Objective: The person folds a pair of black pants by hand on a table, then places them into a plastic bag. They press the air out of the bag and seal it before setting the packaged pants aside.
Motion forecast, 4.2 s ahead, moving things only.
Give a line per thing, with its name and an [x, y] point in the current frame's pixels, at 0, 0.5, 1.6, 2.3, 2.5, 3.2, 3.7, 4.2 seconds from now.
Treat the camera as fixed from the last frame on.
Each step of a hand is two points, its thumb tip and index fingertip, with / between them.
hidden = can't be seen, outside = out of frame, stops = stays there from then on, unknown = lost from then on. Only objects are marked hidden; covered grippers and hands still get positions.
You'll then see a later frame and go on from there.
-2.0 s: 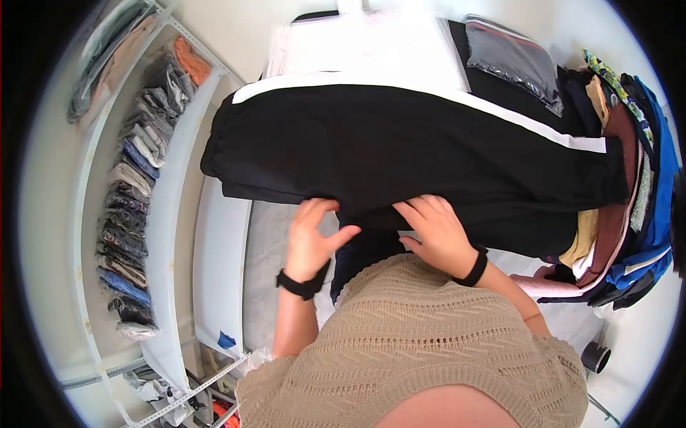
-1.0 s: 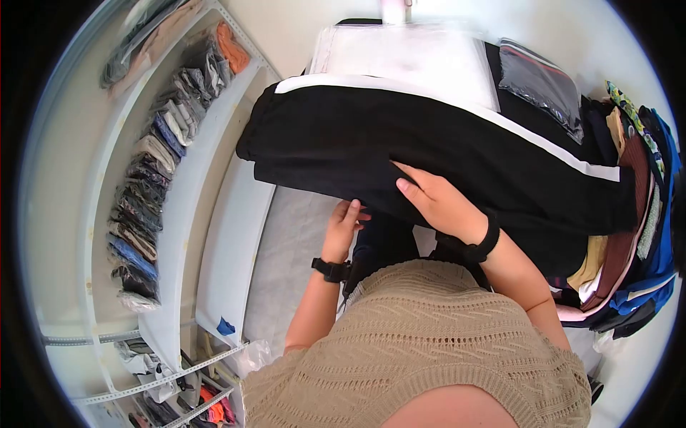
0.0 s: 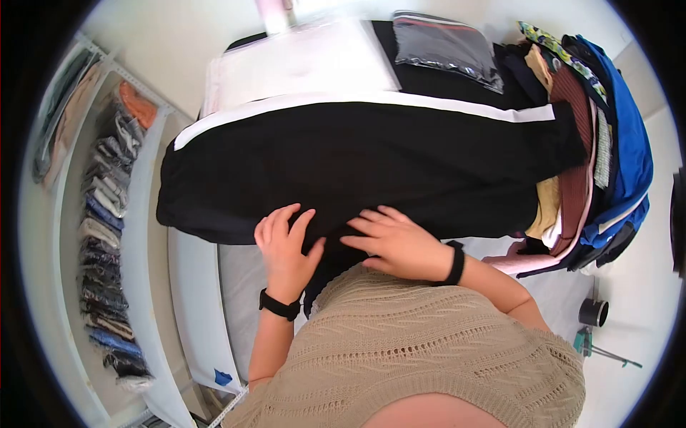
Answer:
black pants with white side stripe: [364, 169] [366, 169] [357, 173] [376, 174] [376, 176] [381, 175] [372, 175] [387, 176]
left hand: [318, 241]/[311, 213] [289, 229]/[291, 219] [301, 248]/[309, 237] [300, 246]/[307, 235] [295, 251]/[301, 241] [296, 253]/[304, 246] [298, 257]/[305, 250] [260, 222]/[251, 197]
right hand: [368, 260]/[350, 238] [446, 204]/[451, 197] [455, 209]/[453, 202] [476, 199]/[478, 184] [490, 193]/[495, 188] [490, 201]/[488, 194] [456, 224]/[446, 196] [556, 129]/[575, 123]

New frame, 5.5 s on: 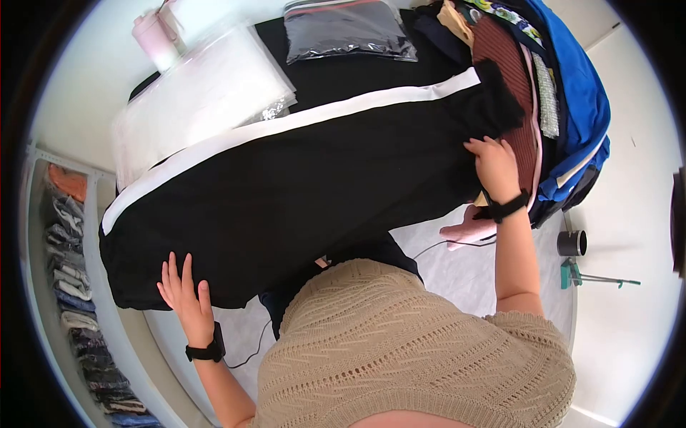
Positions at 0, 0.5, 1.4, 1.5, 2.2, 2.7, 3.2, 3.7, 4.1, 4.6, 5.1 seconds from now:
black pants with white side stripe: [305, 193] [231, 222] [208, 228] [204, 231] [209, 233] [221, 223] [221, 223] [229, 217] [232, 212] [237, 210] [272, 199]
right hand: [482, 152]/[469, 143] [333, 262]/[300, 243] [259, 296]/[215, 286] [257, 299]/[214, 287] [260, 291]/[217, 285] [262, 292]/[222, 286] [262, 300]/[224, 291] [267, 281]/[256, 268] [251, 247]/[265, 240] [256, 240]/[275, 237] [301, 250]/[292, 229]

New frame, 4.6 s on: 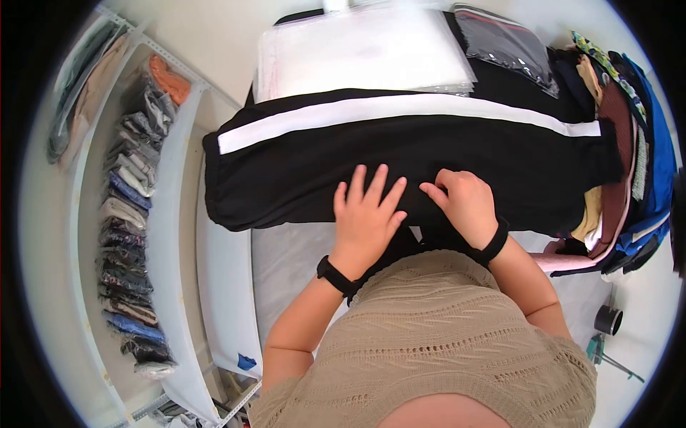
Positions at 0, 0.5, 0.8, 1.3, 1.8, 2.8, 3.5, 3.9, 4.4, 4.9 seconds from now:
black pants with white side stripe: [397, 158] [442, 161] [456, 158] [464, 162] [469, 159] [469, 159] [476, 154] [457, 160] [436, 157] [415, 157]
left hand: [398, 215]/[403, 182] [396, 208]/[401, 177] [400, 203]/[403, 174] [396, 193]/[380, 159] [377, 186]/[360, 156] [378, 183]/[359, 157] unknown
right hand: [427, 187]/[445, 192] [467, 212]/[470, 189] [521, 205]/[525, 203] [496, 195]/[502, 195] [513, 200]/[516, 193] [545, 194]/[548, 180] [624, 169]/[629, 172] [611, 161]/[616, 161] [499, 186]/[500, 151] [513, 180]/[515, 147]

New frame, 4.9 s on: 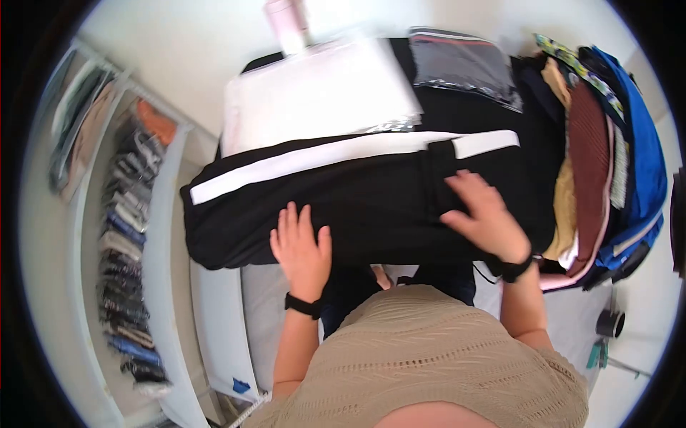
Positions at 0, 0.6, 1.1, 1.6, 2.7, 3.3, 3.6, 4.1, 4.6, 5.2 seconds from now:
black pants with white side stripe: [354, 201] [365, 202] [373, 203] [307, 208] [313, 207] [309, 205] stops
left hand: [323, 229]/[304, 208] [322, 228]/[304, 208] [320, 228]/[303, 208] [322, 249]/[302, 210] [306, 229]/[293, 214] [306, 240]/[299, 212] [302, 240]/[297, 210] [268, 245]/[270, 232] [268, 257]/[259, 244] [183, 245]/[195, 233]
right hand: [453, 215]/[454, 180] [529, 198]/[532, 196] [530, 195]/[531, 178] [336, 293]/[310, 253] [413, 245]/[382, 220] [362, 155]/[368, 136] [366, 144]/[366, 132] [357, 251]/[326, 224] [346, 265]/[326, 226] [322, 260]/[296, 230]

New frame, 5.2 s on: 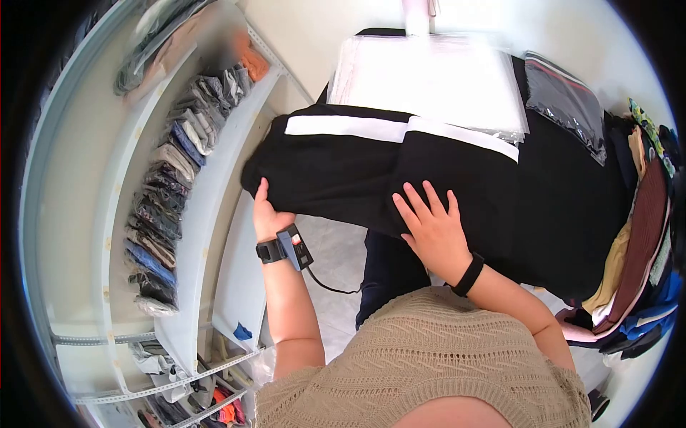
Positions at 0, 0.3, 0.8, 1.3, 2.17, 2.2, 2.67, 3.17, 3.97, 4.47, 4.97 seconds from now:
black pants with white side stripe: [402, 177] [399, 174] [455, 184] [445, 187] [438, 186] stops
left hand: [261, 174]/[277, 168] [255, 149]/[271, 131] [442, 224]/[459, 208] [380, 233]/[384, 216] [370, 234]/[367, 225] [370, 233]/[368, 225] [346, 206]/[342, 200] [314, 183]/[307, 185] [253, 234]/[243, 231] [293, 136]/[295, 156] [229, 178]/[215, 156]
right hand: [408, 234]/[398, 197] [406, 235]/[400, 197] [407, 243]/[405, 218] [515, 154]/[511, 130] [488, 242]/[484, 214] [482, 257]/[475, 225] [494, 257]/[468, 222] stops

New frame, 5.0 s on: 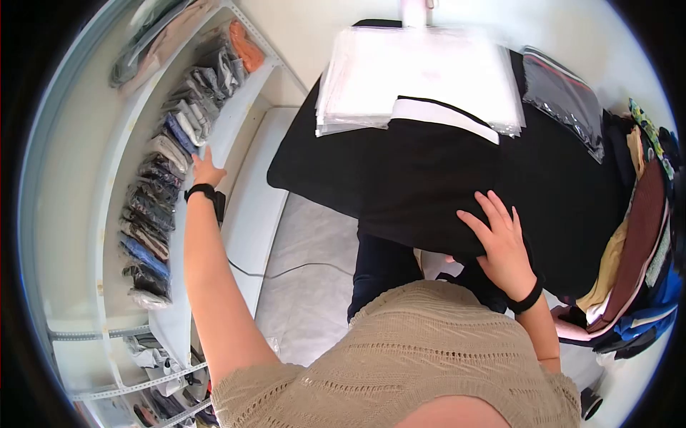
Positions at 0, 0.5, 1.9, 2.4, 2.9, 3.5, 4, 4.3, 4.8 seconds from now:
black pants with white side stripe: [431, 177] [431, 177] [463, 194] [460, 198] [467, 198] [452, 184] [477, 189] [572, 216] [560, 228]
left hand: [222, 169]/[208, 147] [348, 189]/[352, 162] [500, 190]/[508, 181] [480, 187]/[494, 159] [500, 193]/[518, 155] [394, 195]/[378, 153] [430, 191]/[416, 142] [542, 227]/[535, 169] [546, 245]/[568, 208]
right hand: [485, 252]/[464, 216] [532, 240]/[539, 221] [561, 190]/[561, 174] [542, 166]/[538, 158] [487, 187]/[469, 170] [528, 187]/[510, 188] [537, 189]/[531, 176] [614, 236]/[606, 220] [584, 249]/[591, 213]

